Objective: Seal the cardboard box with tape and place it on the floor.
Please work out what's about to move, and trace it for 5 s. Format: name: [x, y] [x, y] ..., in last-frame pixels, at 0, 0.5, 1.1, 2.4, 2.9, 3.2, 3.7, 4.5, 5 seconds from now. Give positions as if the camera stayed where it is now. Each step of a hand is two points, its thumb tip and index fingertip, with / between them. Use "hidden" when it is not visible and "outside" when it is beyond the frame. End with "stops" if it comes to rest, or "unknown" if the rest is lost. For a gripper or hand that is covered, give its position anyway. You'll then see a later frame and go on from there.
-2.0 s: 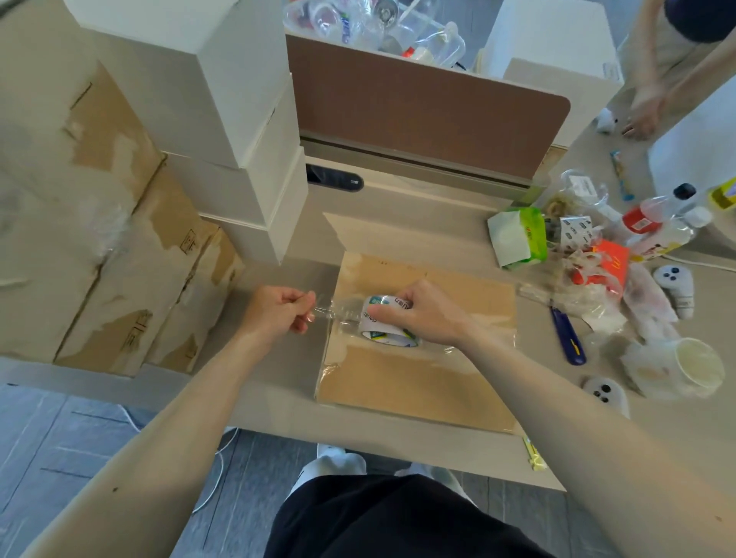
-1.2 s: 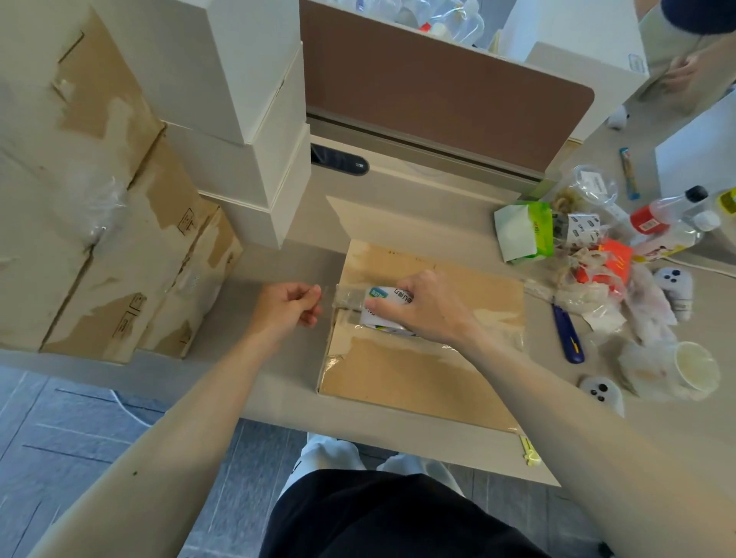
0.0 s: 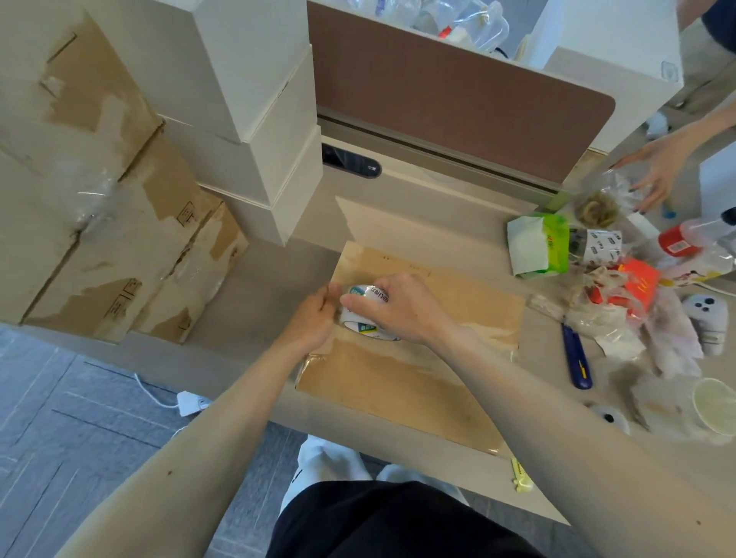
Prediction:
roll of clear packing tape: [368, 312] [432, 333] [436, 335] [508, 363] [510, 357] [515, 359] [551, 374] [546, 390] [531, 382]
left hand: [337, 287]/[352, 294] [337, 286]/[340, 312] [365, 302]/[364, 278] [393, 309]/[379, 274] [420, 313]/[408, 279] [423, 317]/[407, 281] [449, 322]/[431, 286] [456, 329]/[442, 289] [532, 338]/[529, 314]
right hand: [342, 297]/[382, 315] [419, 323]/[459, 335] [430, 328]/[466, 350] [497, 350]/[543, 373] [492, 347]/[554, 357] [517, 354]/[549, 367] [546, 360]/[583, 383] [530, 370]/[567, 390] [564, 371]/[563, 378]

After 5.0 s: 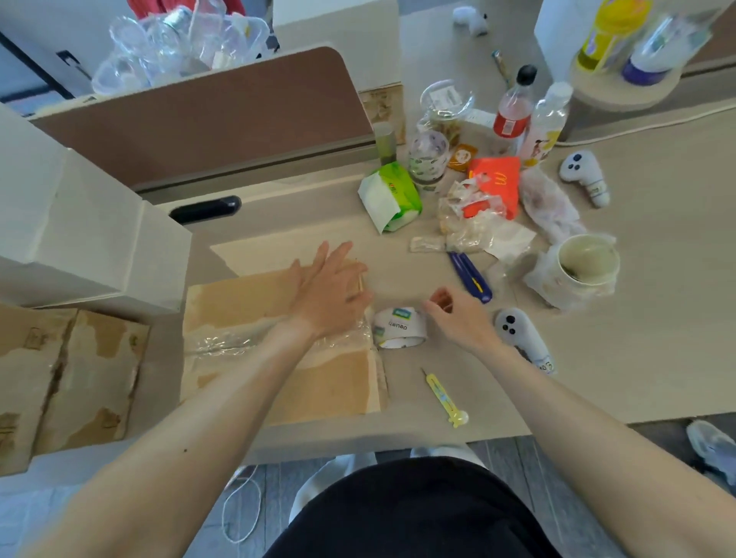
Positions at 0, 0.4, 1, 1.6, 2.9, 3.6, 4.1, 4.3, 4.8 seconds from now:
roll of clear packing tape: [399, 327] [399, 327] [399, 327] [414, 332] [436, 321] [442, 311] [445, 336] [452, 349] [483, 361]
yellow utility knife: [445, 398] [445, 401] [446, 359] [389, 384] [387, 323] [418, 371] [416, 395] stops
left hand: [368, 291]/[365, 269] [368, 301]/[365, 278] [396, 282]/[380, 284] [407, 335]/[395, 319] [398, 325]/[406, 318] [417, 322]/[418, 310] [415, 339]/[428, 330] [421, 342]/[438, 332] [438, 335]/[443, 315]
right hand: [422, 302]/[429, 308] [433, 394]/[453, 385] [445, 362]/[455, 377] [381, 377]/[385, 385] [386, 323]/[391, 330] [418, 374]/[421, 381] [440, 362]/[479, 332] [453, 365]/[471, 344] [481, 372]/[505, 370]

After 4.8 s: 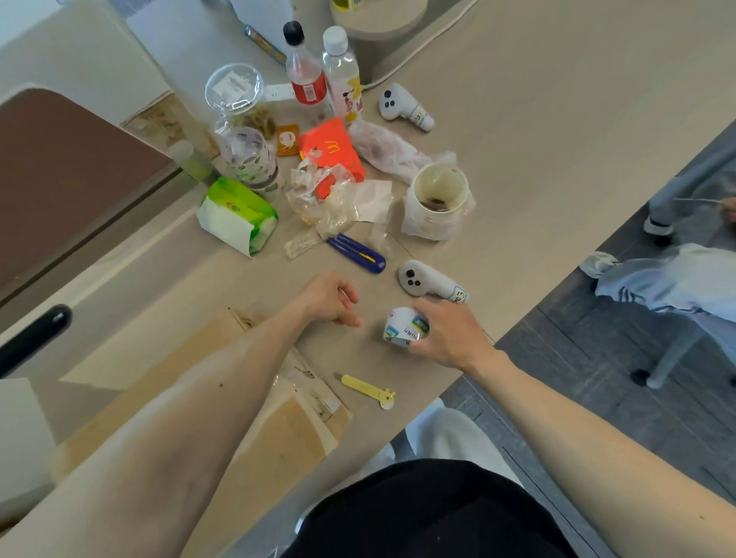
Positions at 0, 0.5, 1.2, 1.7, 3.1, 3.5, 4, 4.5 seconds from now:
brown cardboard box with clear tape: [207, 431] [207, 431] [207, 431] [207, 431] [198, 453] [185, 500] outside outside
left hand: [357, 328]/[351, 306] [364, 328]/[346, 306] [254, 279]/[258, 276] [148, 463]/[140, 429] [146, 503]/[112, 466] outside/[93, 534] outside outside
right hand: [410, 340]/[427, 327] [406, 346]/[414, 328] [349, 313]/[353, 292] [194, 471]/[177, 438] [238, 430]/[225, 381] [221, 469]/[203, 413] outside outside

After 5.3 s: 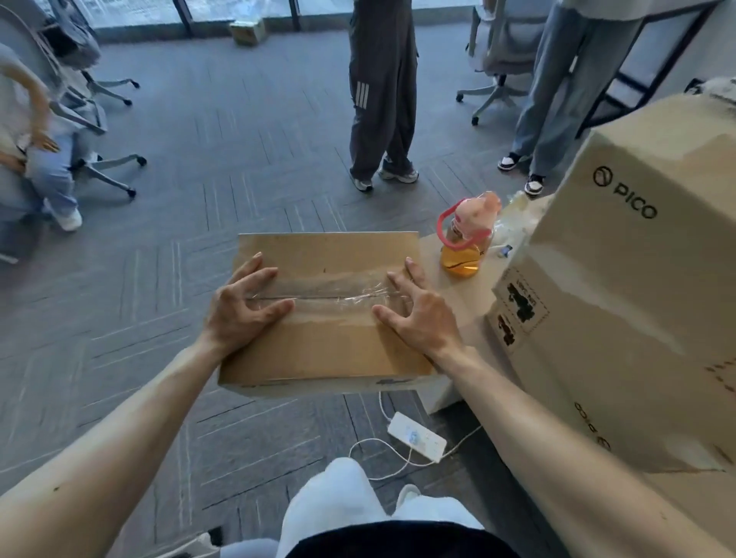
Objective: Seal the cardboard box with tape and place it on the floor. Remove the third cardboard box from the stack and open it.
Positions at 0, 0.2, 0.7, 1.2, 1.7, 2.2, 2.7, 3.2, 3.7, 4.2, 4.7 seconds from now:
brown cardboard box with clear tape: [329, 308] [314, 269] [292, 178] [361, 148] [433, 160] [469, 215] [474, 251] stops
left hand: [294, 303]/[276, 267] [283, 258]/[266, 230] [264, 156]/[263, 140] [343, 120]/[349, 108] [424, 130]/[433, 122] [467, 187]/[474, 183] [469, 227]/[475, 223] [466, 231]/[475, 225] [480, 185]/[486, 185] [472, 121]/[481, 125] [423, 114]/[444, 114]
right hand: [374, 305]/[389, 268] [353, 259]/[367, 230] [313, 166]/[331, 155] [379, 139]/[398, 135] [448, 151]/[466, 154] [481, 211]/[496, 214] [482, 249]/[497, 251] [480, 254]/[496, 254] [495, 200]/[502, 204] [466, 131]/[473, 137] [373, 158]/[396, 172]

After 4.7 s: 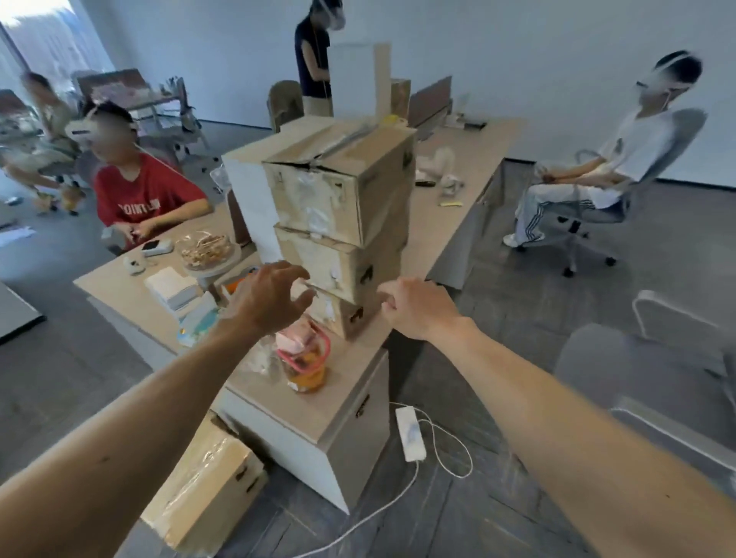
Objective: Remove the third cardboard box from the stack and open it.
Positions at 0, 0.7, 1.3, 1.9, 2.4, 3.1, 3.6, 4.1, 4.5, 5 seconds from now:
PICO cardboard box with torn seam: [339, 178] [339, 178] [346, 177] [402, 147] [437, 136] [420, 188] [410, 201] [411, 199] [411, 199] [416, 184]
left hand: [314, 291]/[307, 279] [338, 147]/[316, 143] [331, 153]/[304, 151] [391, 120]/[366, 110] [428, 117]/[409, 108] [413, 179]/[395, 178] [403, 195]/[387, 196] [397, 196]/[383, 191] [399, 196]/[383, 192] [408, 200]/[384, 189]
right hand: [385, 298]/[378, 291] [381, 141]/[375, 129] [359, 137]/[347, 134] [415, 111]/[405, 106] [449, 109]/[442, 104] [425, 169]/[416, 166] [416, 185]/[408, 182] [420, 187]/[411, 190] [423, 193]/[413, 192] [440, 165]/[447, 168]

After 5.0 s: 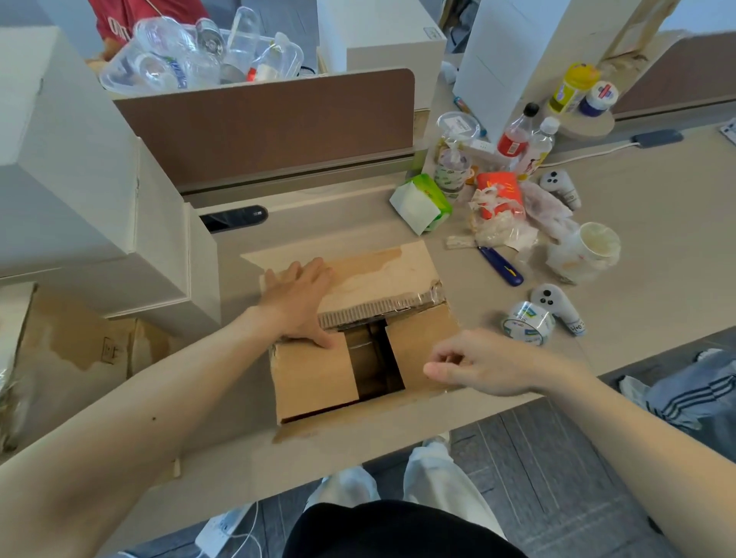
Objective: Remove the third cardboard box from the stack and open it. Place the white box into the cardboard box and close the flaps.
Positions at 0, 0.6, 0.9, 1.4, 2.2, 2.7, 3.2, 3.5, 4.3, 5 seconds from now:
PICO cardboard box with torn seam: [361, 336] [356, 343] [358, 354] [360, 348] [361, 336] [354, 335] [355, 337] [349, 327] stops
left hand: [335, 344]/[333, 270] [303, 212]/[291, 193] [311, 252]/[294, 226] [358, 300]/[350, 299] [337, 316]/[325, 329] [255, 338]/[248, 297] [263, 354]/[274, 306] [240, 248]/[243, 220] outside outside
right hand: [424, 368]/[439, 385] [422, 367]/[423, 333] [425, 363]/[423, 334] [400, 339]/[385, 317] [403, 321]/[396, 317] [473, 282]/[463, 270] [448, 312]/[449, 283] [381, 242]/[381, 213] outside outside

